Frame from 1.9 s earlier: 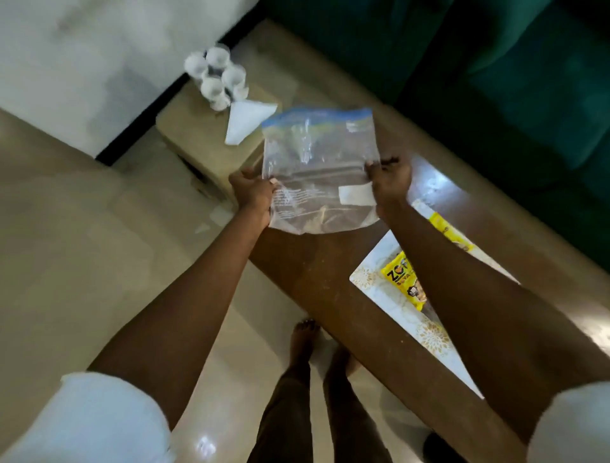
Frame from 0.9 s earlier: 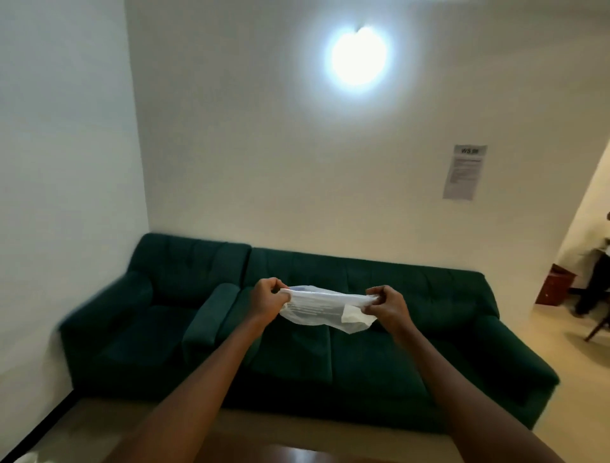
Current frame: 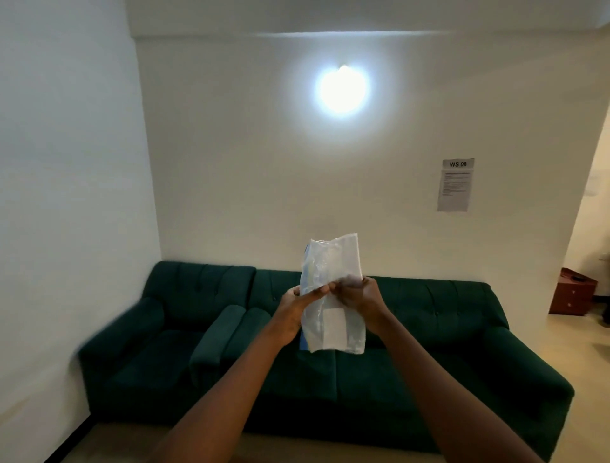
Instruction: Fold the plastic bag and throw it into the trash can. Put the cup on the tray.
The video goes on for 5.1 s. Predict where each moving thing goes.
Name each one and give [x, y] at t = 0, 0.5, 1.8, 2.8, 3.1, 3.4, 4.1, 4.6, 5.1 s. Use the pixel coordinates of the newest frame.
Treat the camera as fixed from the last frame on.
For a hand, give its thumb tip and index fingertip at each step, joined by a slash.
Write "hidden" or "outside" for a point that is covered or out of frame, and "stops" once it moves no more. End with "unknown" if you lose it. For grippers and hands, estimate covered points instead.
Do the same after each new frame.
clear zip plastic bag: [332, 294] [318, 307] [359, 360] outside outside outside outside hidden hidden
left hand: [326, 293]/[315, 291] [297, 309]/[300, 302] [341, 350]/[339, 354] outside outside outside outside outside outside
right hand: [331, 287]/[334, 288] [325, 306]/[317, 297] [396, 363]/[372, 358] outside outside outside outside outside outside/[261, 445]

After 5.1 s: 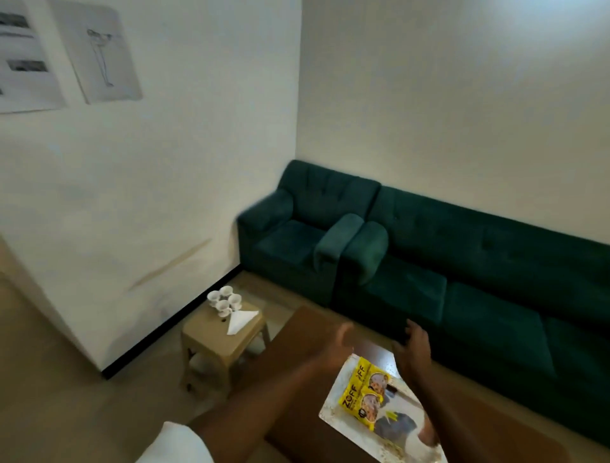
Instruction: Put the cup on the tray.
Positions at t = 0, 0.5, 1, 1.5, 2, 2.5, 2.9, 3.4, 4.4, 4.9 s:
small white cup: [223, 308] [223, 308] [223, 308] [223, 308] [223, 308] [223, 308] [227, 308] [226, 307] [302, 175] [416, 132]
small white cup: [234, 302] [234, 302] [234, 302] [234, 302] [234, 302] [234, 302] [231, 302] [232, 303] [319, 176] [449, 134]
left hand: [347, 350]/[345, 326] [239, 239]/[233, 216] [196, 170]/[175, 143] [175, 170]/[154, 150] [208, 259]/[194, 248] [229, 313]/[219, 301] [231, 307]/[222, 300] [228, 306]/[223, 299] [299, 179]/[298, 170] [413, 147]/[418, 132]
right hand: [397, 352]/[411, 331] [292, 222]/[311, 200] [245, 158]/[258, 137] [217, 156]/[228, 137] [220, 248]/[228, 233] [233, 310]/[229, 297] [230, 304]/[228, 295] [229, 306]/[228, 295] [318, 173]/[318, 168] [446, 137]/[451, 122]

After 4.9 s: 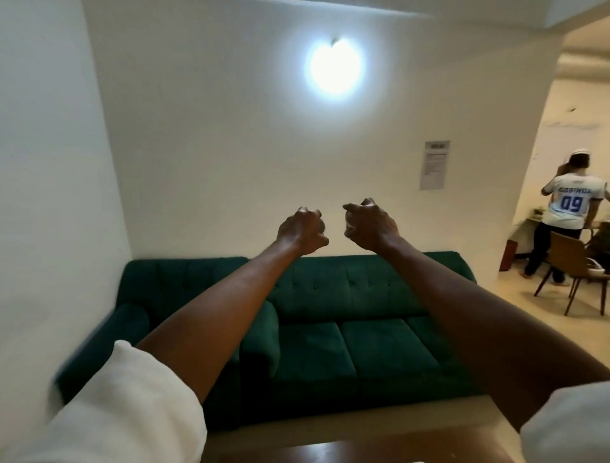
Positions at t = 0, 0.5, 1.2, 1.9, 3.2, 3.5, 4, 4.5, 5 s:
small white cup: [319, 225] [351, 341] [378, 442] outside hidden hidden hidden hidden hidden
small white cup: [349, 221] [372, 338] [393, 439] outside hidden hidden hidden hidden hidden
left hand: [326, 241]/[320, 224] [386, 261]/[371, 246] [385, 455]/[373, 437] outside [283, 362]/[257, 338] [120, 327]/[54, 300] outside outside outside
right hand: [353, 227]/[348, 212] [404, 253]/[399, 235] [392, 455]/[392, 438] outside [334, 350]/[335, 317] [263, 256]/[268, 217] [57, 228]/[83, 170] outside [24, 402]/[38, 360]

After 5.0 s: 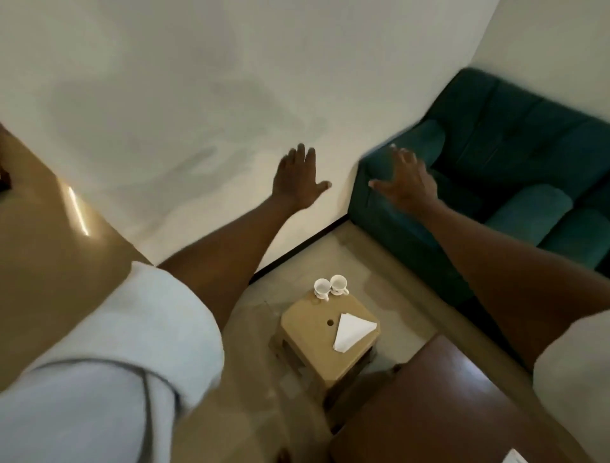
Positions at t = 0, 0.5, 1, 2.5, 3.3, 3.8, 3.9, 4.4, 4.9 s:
small white cup: [322, 287] [322, 287] [328, 286] [387, 242] hidden hidden hidden outside outside
small white cup: [338, 284] [338, 284] [338, 282] [393, 241] hidden hidden hidden outside outside
left hand: [328, 186]/[307, 155] [326, 301]/[315, 276] [333, 296]/[325, 278] [392, 247]/[387, 229] unknown
right hand: [369, 188]/[391, 152] [337, 305]/[335, 275] [335, 296]/[331, 276] [390, 246]/[392, 228] unknown

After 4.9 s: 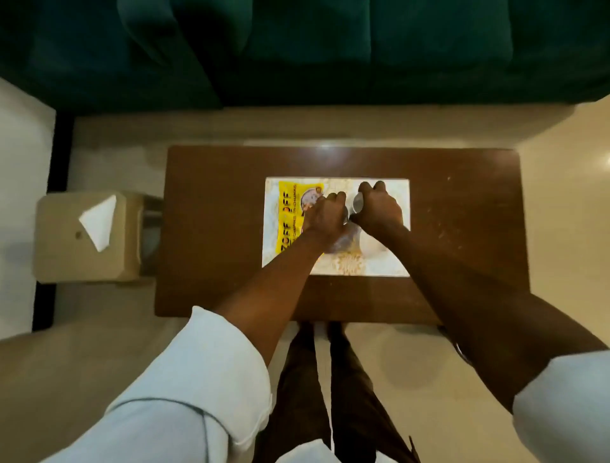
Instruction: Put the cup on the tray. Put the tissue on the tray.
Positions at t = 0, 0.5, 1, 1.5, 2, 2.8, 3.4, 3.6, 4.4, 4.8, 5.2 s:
small white cup: [343, 214] [340, 235] [339, 234] hidden hidden hidden hidden hidden hidden hidden hidden
small white cup: [358, 203] [352, 229] [351, 231] [356, 233] stops
folded white tissue: [99, 221] [99, 221] [99, 221] [99, 221] [99, 221] [99, 221] [99, 221] [99, 221] [97, 214] [94, 215] [91, 212]
left hand: [346, 227]/[338, 206] [345, 246]/[337, 212] [342, 246]/[337, 214] [349, 236]/[344, 202] outside outside [39, 242]/[31, 234] [83, 246]/[77, 233] [107, 243]/[93, 225] [99, 240]/[91, 224] [87, 234]/[86, 225]
right hand: [353, 220]/[364, 196] [347, 240]/[359, 219] [344, 239]/[357, 218] [354, 230]/[374, 196] outside unknown

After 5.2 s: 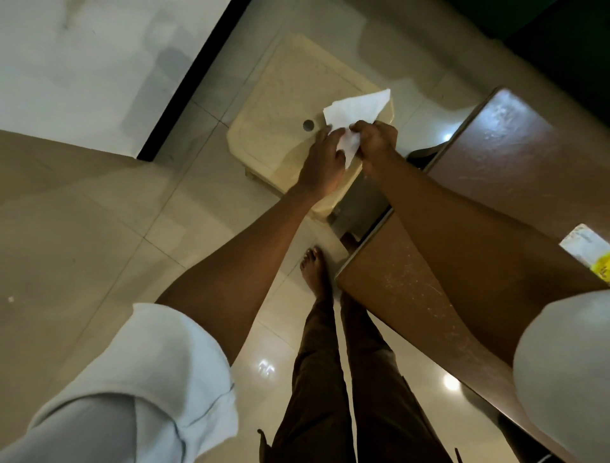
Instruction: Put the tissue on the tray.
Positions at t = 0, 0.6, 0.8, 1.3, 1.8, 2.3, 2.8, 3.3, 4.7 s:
folded white tissue: [354, 116] outside outside outside outside outside outside outside outside
left hand: [342, 150]/[340, 132] outside outside outside unknown
right hand: [350, 135]/[353, 134] outside/[609, 181] outside outside outside outside outside outside outside

